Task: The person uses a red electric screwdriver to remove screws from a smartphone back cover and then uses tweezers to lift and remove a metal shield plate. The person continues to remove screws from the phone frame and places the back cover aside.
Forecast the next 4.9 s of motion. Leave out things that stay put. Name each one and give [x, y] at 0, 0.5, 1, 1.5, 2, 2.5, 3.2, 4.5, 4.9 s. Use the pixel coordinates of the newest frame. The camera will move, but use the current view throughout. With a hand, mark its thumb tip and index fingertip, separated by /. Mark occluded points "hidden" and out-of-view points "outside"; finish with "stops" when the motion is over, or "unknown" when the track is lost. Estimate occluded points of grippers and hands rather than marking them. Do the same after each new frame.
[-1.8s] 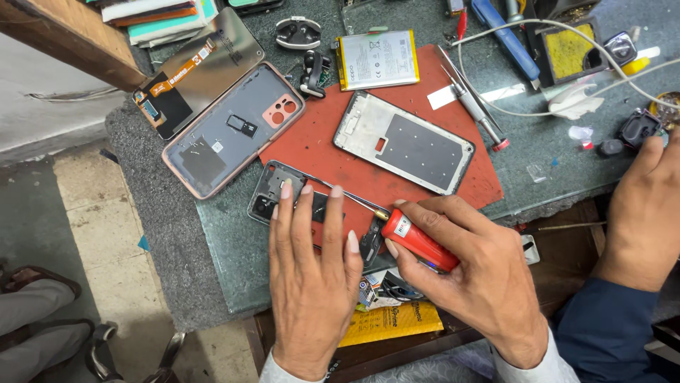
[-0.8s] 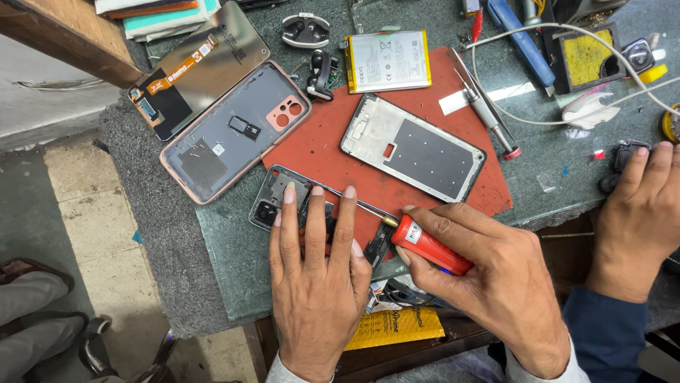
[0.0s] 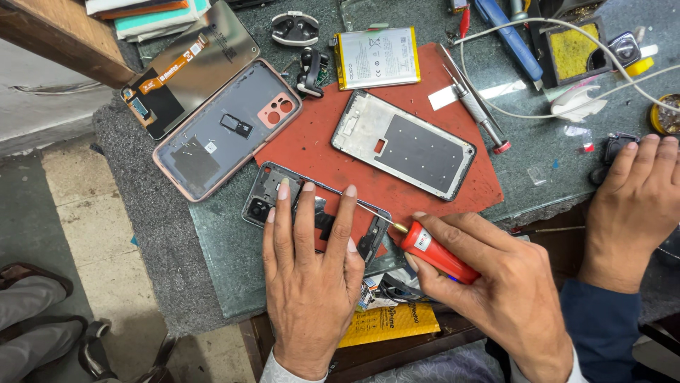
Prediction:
red electric screwdriver: [436, 252] [417, 247] [437, 257] [452, 268] [452, 265] [444, 258] [442, 260] [465, 267] [474, 283]
left hand: [344, 246]/[348, 189] [344, 245]/[348, 192] [393, 259]/[362, 194] [389, 259]/[374, 207] [388, 259]/[377, 208] [387, 257]/[377, 208] [386, 256]/[370, 205] [386, 253]/[369, 206] [388, 257]/[364, 218]
right hand: [415, 266]/[423, 215] [395, 259]/[403, 211] [418, 268]/[424, 219] [433, 281]/[443, 230] [433, 276]/[439, 227] [424, 267]/[432, 221] [421, 271]/[428, 225] [443, 275]/[452, 232] [451, 291]/[461, 246]

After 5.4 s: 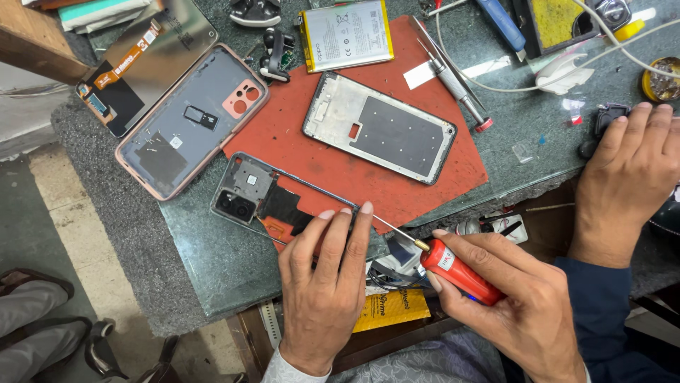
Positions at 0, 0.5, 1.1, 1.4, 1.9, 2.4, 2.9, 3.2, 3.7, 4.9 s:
red electric screwdriver: [458, 270] [458, 271] [451, 276] [450, 277] [442, 273] [443, 277] [441, 274] [437, 270] [421, 237] [391, 225]
black phone frame with camera lenses: [286, 209] [289, 201] [287, 201] [287, 202] [288, 202] [289, 201] [290, 204] [289, 204] [302, 217] [301, 218]
left hand: [359, 250]/[366, 211] [350, 254]/[368, 213] [348, 254]/[371, 212] [345, 257]/[370, 212] [347, 255]/[371, 212] [350, 250]/[371, 210] [348, 255]/[372, 212] [350, 252]/[371, 211] [358, 292]/[360, 251] [336, 216]/[320, 164]
right hand: [436, 281]/[444, 233] [437, 282]/[444, 233] [431, 284]/[441, 240] [430, 284]/[440, 240] [421, 279]/[432, 236] [423, 283]/[434, 240] [422, 281]/[433, 238] [417, 276]/[427, 232] [398, 241]/[409, 198] [371, 232]/[380, 188]

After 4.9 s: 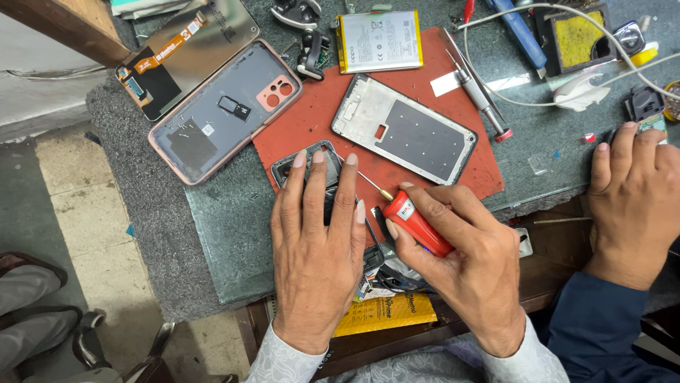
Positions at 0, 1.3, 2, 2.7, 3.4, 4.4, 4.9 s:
red electric screwdriver: [415, 222] [421, 231] [416, 242] [387, 248] [394, 255] [384, 248] [386, 250]
right hand: [395, 228]/[407, 186] [403, 239]/[413, 196] [397, 249]/[414, 209] [375, 241]/[392, 230] [381, 249]/[397, 237] [371, 244]/[389, 232] [373, 246]/[389, 233]

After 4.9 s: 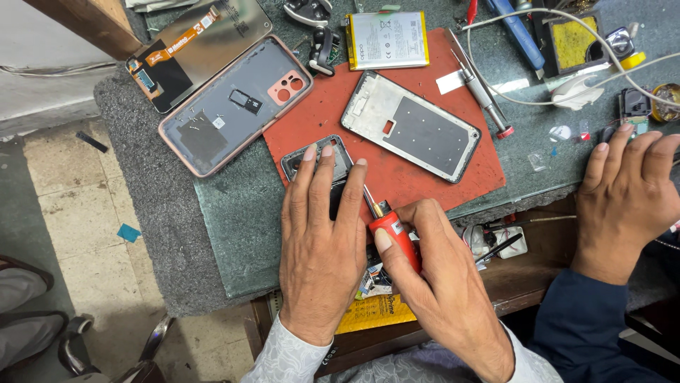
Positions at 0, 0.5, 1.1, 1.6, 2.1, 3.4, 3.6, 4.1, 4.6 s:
red electric screwdriver: [395, 240] [396, 232] [446, 242] [470, 265] [465, 265] [413, 242] stops
black phone frame with camera lenses: [331, 209] [330, 209] [335, 208] [336, 210] [325, 206] [296, 222] stops
left hand: [359, 214]/[356, 161] [356, 215]/[354, 162] [287, 220]/[292, 174] [320, 260]/[379, 217] [364, 243]/[333, 163] [357, 234]/[355, 181] stops
right hand: [383, 236]/[397, 224] [383, 228]/[399, 215] [442, 236]/[441, 213] [471, 258]/[466, 233] [457, 263]/[455, 237] [393, 246]/[405, 213] stops

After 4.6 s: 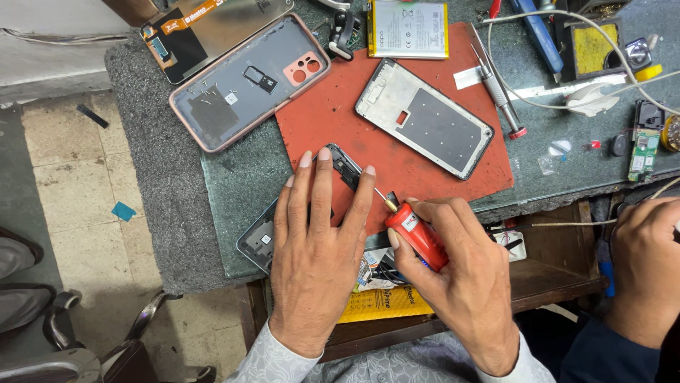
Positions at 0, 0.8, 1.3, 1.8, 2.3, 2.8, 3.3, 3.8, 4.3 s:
red electric screwdriver: [416, 235] [418, 234] [415, 230] [426, 242] [425, 242] [437, 252] [445, 259] stops
left hand: [364, 226]/[368, 171] [357, 231]/[372, 173] [357, 226]/[373, 176] [350, 237]/[381, 180] [347, 236]/[381, 180] [346, 233]/[393, 184] stops
right hand: [395, 239]/[413, 204] [397, 238]/[414, 205] [393, 235]/[409, 202] [403, 245]/[419, 214] [403, 246]/[421, 216] [416, 256]/[433, 227] [422, 262]/[440, 233] stops

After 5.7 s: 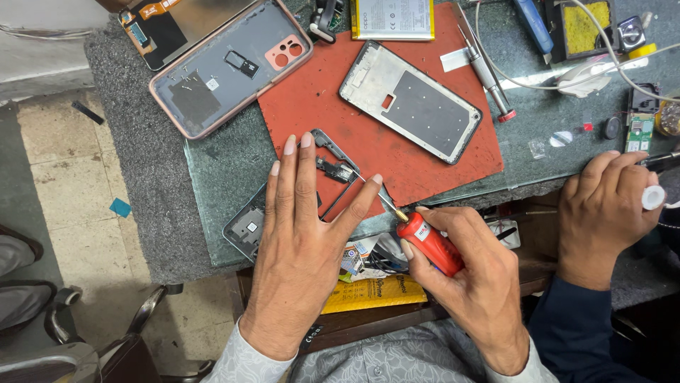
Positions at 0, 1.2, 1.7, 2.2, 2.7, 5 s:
red electric screwdriver: [429, 243] [434, 250] [432, 251] [432, 271] [376, 331] hidden
left hand: [330, 221]/[375, 171] [341, 222]/[373, 189] [336, 222]/[375, 185] [341, 230]/[329, 205] [259, 296]/[258, 293] unknown
right hand: [405, 247]/[423, 215] [412, 255]/[427, 226] [411, 255]/[426, 227] [419, 281]/[418, 241] [371, 355]/[352, 295] [451, 254]/[462, 235]

